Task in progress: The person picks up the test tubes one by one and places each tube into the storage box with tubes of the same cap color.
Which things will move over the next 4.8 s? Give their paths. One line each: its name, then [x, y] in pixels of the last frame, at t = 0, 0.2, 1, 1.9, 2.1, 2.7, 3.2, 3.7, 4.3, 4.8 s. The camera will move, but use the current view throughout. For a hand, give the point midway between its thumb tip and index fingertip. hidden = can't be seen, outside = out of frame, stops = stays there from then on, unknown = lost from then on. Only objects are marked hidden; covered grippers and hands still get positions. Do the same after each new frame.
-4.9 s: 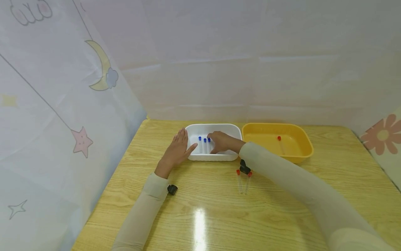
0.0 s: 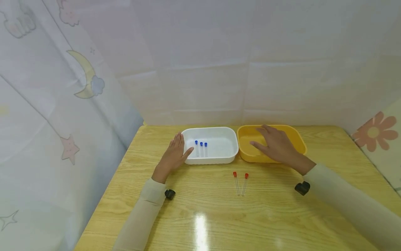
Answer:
right hand: [259, 137] [262, 136] [279, 137] [289, 139] [290, 140] stops

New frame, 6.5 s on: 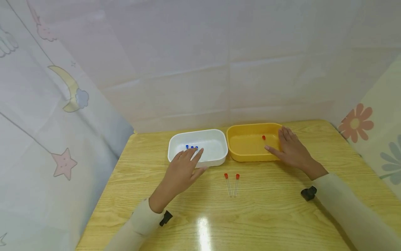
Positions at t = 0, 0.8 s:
left hand: [209, 160] [221, 170]

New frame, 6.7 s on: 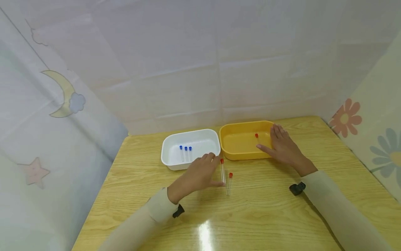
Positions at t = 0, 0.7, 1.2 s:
red-capped test tube: [223, 171] [225, 162] [229, 158]
left hand: [227, 173] [231, 164] [233, 159]

